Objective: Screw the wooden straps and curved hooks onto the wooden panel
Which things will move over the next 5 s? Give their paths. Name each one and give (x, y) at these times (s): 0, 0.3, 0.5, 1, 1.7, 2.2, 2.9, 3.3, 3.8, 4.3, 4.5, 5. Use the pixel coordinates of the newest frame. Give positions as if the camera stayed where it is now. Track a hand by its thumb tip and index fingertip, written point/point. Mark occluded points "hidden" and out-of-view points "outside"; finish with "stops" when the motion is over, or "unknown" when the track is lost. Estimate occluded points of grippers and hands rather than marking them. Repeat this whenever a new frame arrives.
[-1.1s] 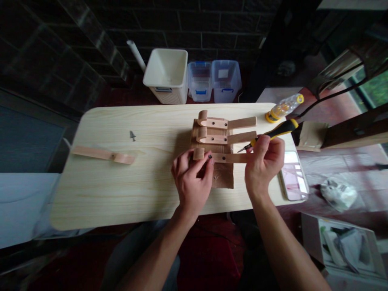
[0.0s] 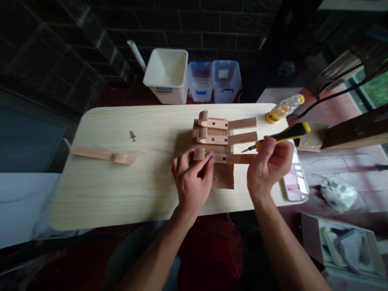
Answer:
yellow and black screwdriver: (280, 137) (277, 144) (241, 146) (227, 146) (222, 147) (222, 147) (222, 145) (211, 145) (216, 148) (216, 155) (215, 156) (215, 168)
right hand: (272, 139)/(267, 148) (250, 153)/(256, 143) (226, 159)/(228, 150) (218, 158)/(217, 148) (216, 158)/(212, 149) (215, 157)/(213, 150) (214, 158)/(223, 136) (220, 153)/(202, 131) (228, 151)/(214, 131) (226, 157)/(211, 138) (227, 161)/(213, 140) (229, 173)/(211, 152)

